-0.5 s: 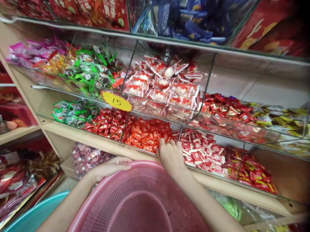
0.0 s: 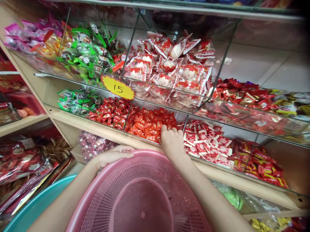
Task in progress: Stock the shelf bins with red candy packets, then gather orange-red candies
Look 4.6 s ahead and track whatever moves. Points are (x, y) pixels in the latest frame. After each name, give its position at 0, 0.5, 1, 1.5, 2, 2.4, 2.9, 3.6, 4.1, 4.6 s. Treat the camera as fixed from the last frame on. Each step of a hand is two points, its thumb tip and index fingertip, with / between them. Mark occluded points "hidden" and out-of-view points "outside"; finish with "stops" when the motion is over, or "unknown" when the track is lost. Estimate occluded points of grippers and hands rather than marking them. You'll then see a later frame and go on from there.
pink plastic colander basket: (141, 200) (143, 203) (142, 203) (142, 196) (142, 193) (143, 203) (143, 202) (143, 196) (144, 198) (144, 200)
orange-red candy packet: hidden (150, 173) (142, 181) stops
orange-red candy packet: hidden hidden hidden hidden hidden (139, 157) (145, 177) (148, 180) stops
right hand: (166, 134)/(165, 133) (152, 173)/(151, 173) (143, 186)/(144, 175) (154, 133)/(152, 133) (153, 133)/(153, 136) (146, 159)/(145, 163) (150, 176)/(151, 181) (160, 131)/(161, 132) (161, 127)/(163, 130) (156, 163)/(156, 170)

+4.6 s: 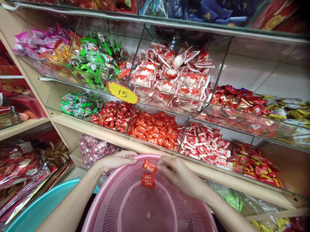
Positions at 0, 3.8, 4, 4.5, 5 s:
pink plastic colander basket: (148, 203) outside outside (156, 225) (147, 201)
orange-red candy packet: (148, 184) (148, 184) (147, 216) (151, 201) (144, 202)
orange-red candy packet: (149, 167) (150, 188) stops
left hand: (137, 162)/(142, 160) outside (148, 226)/(149, 206) (149, 207)/(150, 193) (141, 163)/(140, 171)
right hand: (159, 165)/(160, 172) (218, 211)/(208, 203) (210, 204)/(204, 193) (202, 200)/(196, 189) (193, 196)/(185, 195)

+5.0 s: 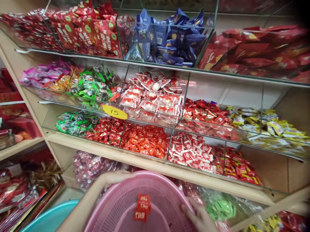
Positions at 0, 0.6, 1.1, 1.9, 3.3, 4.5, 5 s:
pink plastic colander basket: (141, 213) (140, 214) (142, 218) (144, 230) (142, 227) (142, 225) (142, 206)
right hand: (183, 203)/(178, 203) (156, 161)/(154, 163) (150, 150)/(149, 152) (147, 199)/(149, 203) unknown

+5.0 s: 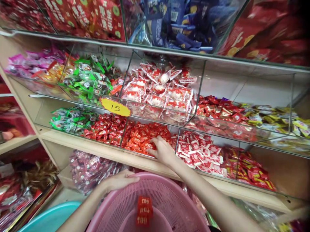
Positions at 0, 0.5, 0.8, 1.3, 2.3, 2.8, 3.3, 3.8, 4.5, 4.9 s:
pink plastic colander basket: (145, 214) (146, 208) (146, 211) (146, 225) outside (148, 224) (145, 222) (147, 225) outside outside
orange-red candy packet: hidden hidden (150, 146) (140, 187) (145, 199) stops
left hand: (139, 179)/(139, 187) (141, 178)/(138, 187) (141, 178)/(142, 186) (140, 180)/(140, 187) (141, 178)/(141, 186) stops
right hand: (148, 148)/(150, 143) (148, 148)/(150, 144) (150, 147)/(150, 141) (142, 195)/(139, 184) (150, 216)/(148, 202) (144, 191)/(145, 184) (153, 153)/(158, 148) (155, 151)/(159, 150) outside/(153, 228) outside/(146, 229)

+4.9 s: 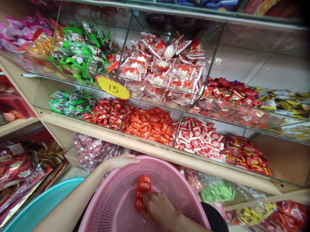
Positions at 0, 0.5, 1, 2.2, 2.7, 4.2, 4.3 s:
pink plastic colander basket: (144, 205) (144, 199) (143, 200) (144, 212) (143, 212) (142, 208) (142, 209)
right hand: (141, 212)/(144, 202) (148, 155)/(149, 155) (163, 131)/(161, 133) (149, 195)/(154, 190) (147, 196)/(152, 192) (164, 132)/(162, 134) (164, 133)/(162, 134)

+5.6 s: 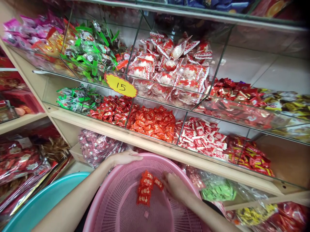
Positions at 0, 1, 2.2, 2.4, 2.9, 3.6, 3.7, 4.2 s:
orange-red candy packet: hidden hidden (158, 127) (156, 135) (159, 194) (156, 189) (155, 189) (157, 191)
right hand: (164, 180)/(163, 183) (155, 130)/(160, 129) (155, 128)/(159, 126) (155, 139)/(157, 135) (163, 197)/(163, 195) (163, 192)/(159, 189) (161, 191)/(158, 187) (157, 155)/(157, 158)

